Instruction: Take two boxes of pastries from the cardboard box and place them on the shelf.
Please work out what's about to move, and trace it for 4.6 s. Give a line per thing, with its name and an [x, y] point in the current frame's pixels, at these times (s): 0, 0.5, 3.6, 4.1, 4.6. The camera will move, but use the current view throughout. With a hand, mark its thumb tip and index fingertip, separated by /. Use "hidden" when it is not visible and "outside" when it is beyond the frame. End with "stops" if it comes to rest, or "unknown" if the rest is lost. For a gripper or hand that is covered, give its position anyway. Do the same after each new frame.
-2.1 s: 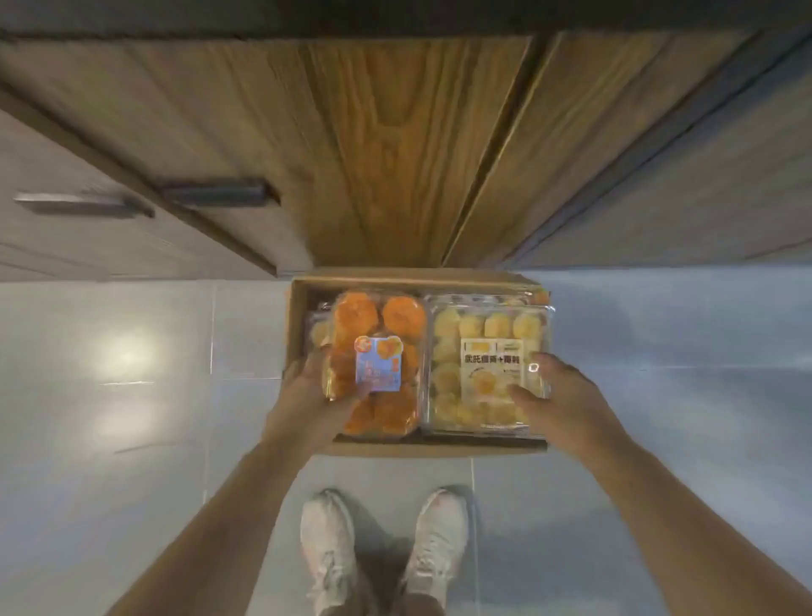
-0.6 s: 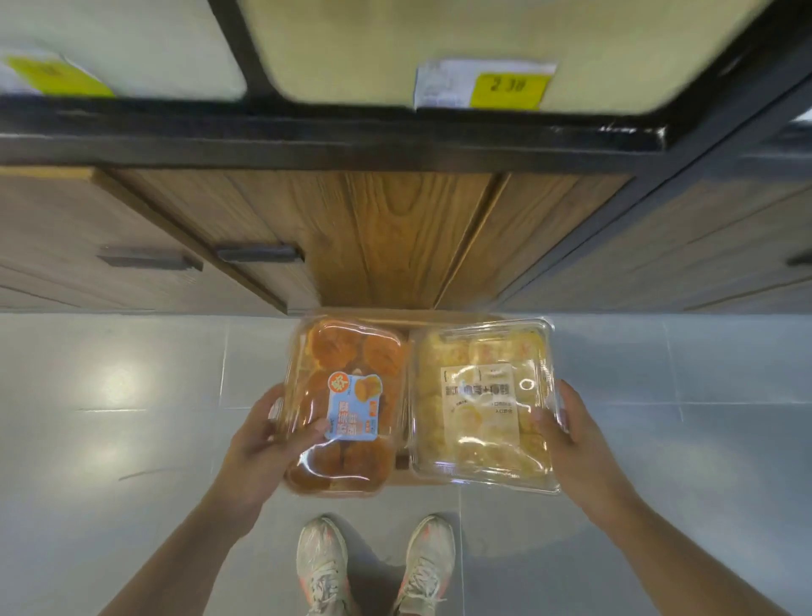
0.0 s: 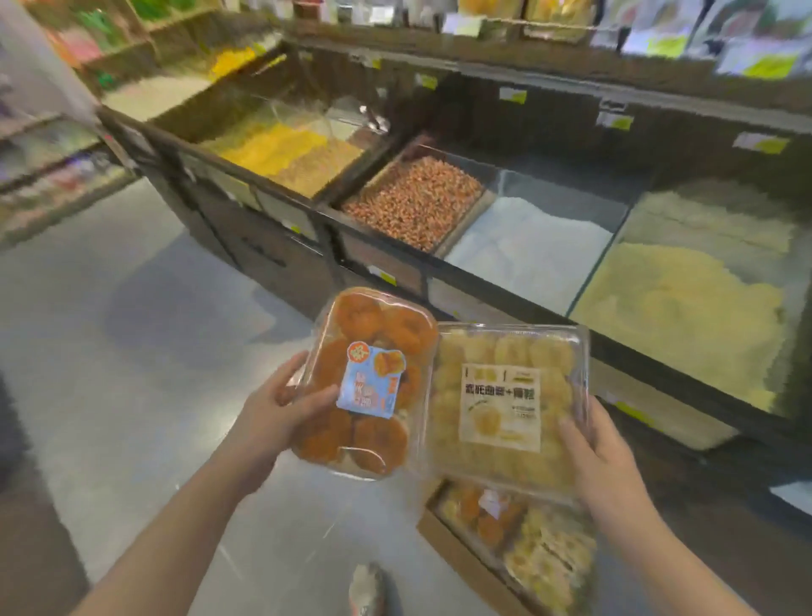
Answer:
clear box of orange cakes with blue label: [365, 382] outside hidden hidden hidden
square clear box of yellow cookies: [506, 409] [65, 443] hidden hidden hidden
left hand: [341, 395]/[323, 351] outside unknown
right hand: [562, 417]/[558, 380] [155, 394]/[139, 339] unknown

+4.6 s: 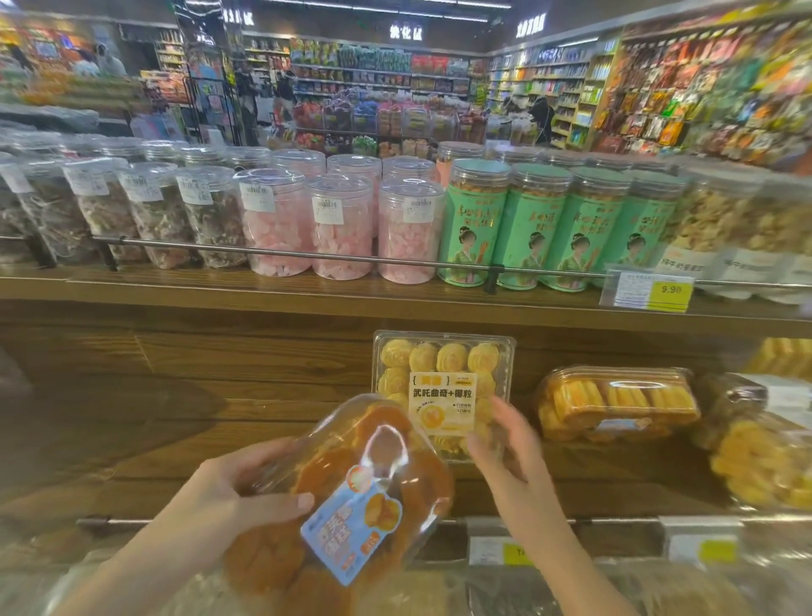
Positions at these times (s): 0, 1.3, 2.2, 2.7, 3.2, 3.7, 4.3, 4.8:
clear box of orange cakes with blue label: hidden [633, 480] [617, 445] [625, 445] [648, 453] [684, 519] [684, 519] [659, 491]

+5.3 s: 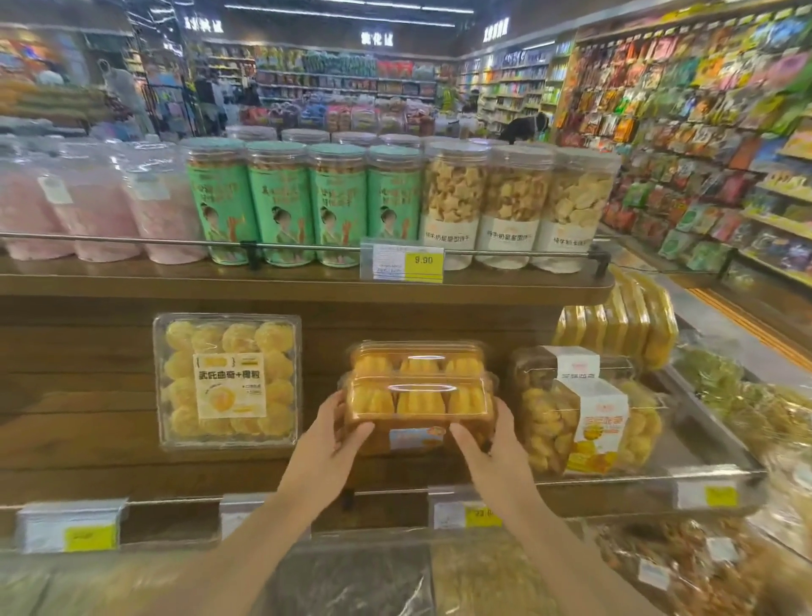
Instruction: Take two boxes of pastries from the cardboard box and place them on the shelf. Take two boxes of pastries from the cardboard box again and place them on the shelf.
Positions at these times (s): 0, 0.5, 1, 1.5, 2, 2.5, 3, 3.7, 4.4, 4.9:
clear box of orange cakes with blue label: [417, 414] [427, 412] [425, 415] [421, 420] [403, 432] [403, 432] [403, 432] hidden hidden hidden
left hand: [371, 422]/[347, 386] [378, 423]/[350, 389] [379, 430]/[349, 383] [358, 416]/[329, 372] [215, 461]/[224, 398] outside/[188, 524] unknown
right hand: [453, 424]/[489, 395] [465, 420]/[499, 392] [456, 427]/[508, 378] [451, 432]/[483, 371] [409, 462]/[446, 382] outside/[486, 613] unknown

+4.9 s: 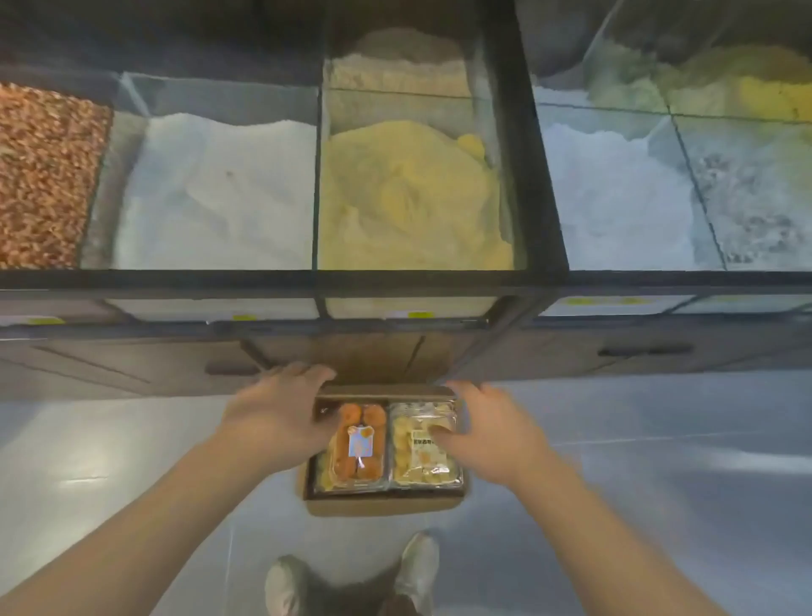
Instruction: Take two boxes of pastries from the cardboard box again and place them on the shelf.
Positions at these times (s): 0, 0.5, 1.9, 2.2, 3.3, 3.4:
clear box of orange cakes with blue label: [359, 445] [362, 440] [354, 440] [349, 438] [290, 427] [276, 424]
square clear box of yellow cookies: [425, 447] [420, 444] [413, 453] [403, 452] [402, 437] [399, 431]
left hand: [347, 403]/[340, 362] [361, 446]/[337, 427] [356, 449]/[334, 428] [350, 451]/[325, 420] [278, 440]/[258, 395] [257, 439]/[233, 382]
right hand: [428, 426]/[443, 381] [422, 448]/[439, 431] [429, 450]/[454, 445] [416, 453]/[426, 434] [435, 433]/[438, 392] [440, 424]/[442, 379]

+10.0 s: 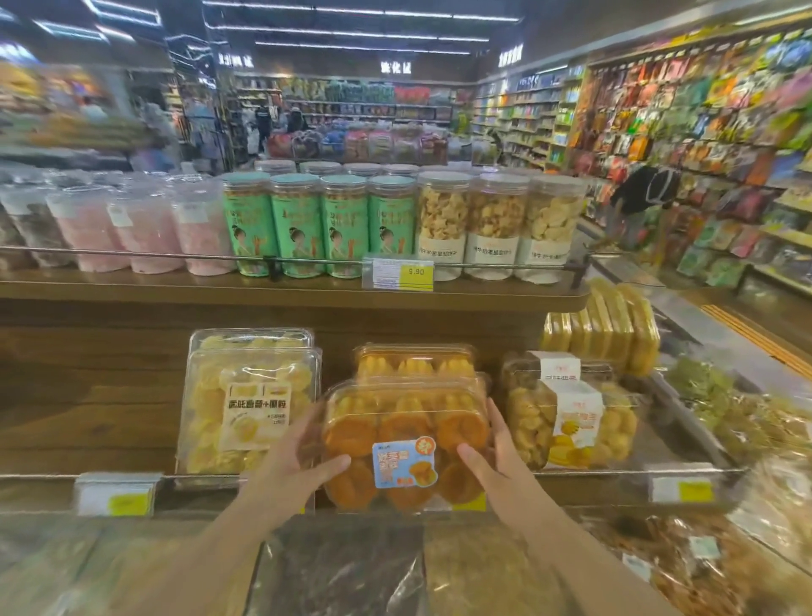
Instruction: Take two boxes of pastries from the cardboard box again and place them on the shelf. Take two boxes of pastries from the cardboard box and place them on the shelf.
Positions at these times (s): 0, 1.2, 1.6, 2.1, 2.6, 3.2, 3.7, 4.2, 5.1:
left hand: [352, 461]/[331, 402] [351, 462]/[339, 403] [341, 468]/[327, 406] [275, 464]/[281, 411] [175, 541]/[215, 464] outside unknown
right hand: [456, 440]/[483, 396] [460, 458]/[480, 404] [459, 458]/[476, 407] [440, 461]/[466, 413] [366, 608]/[434, 533] unknown

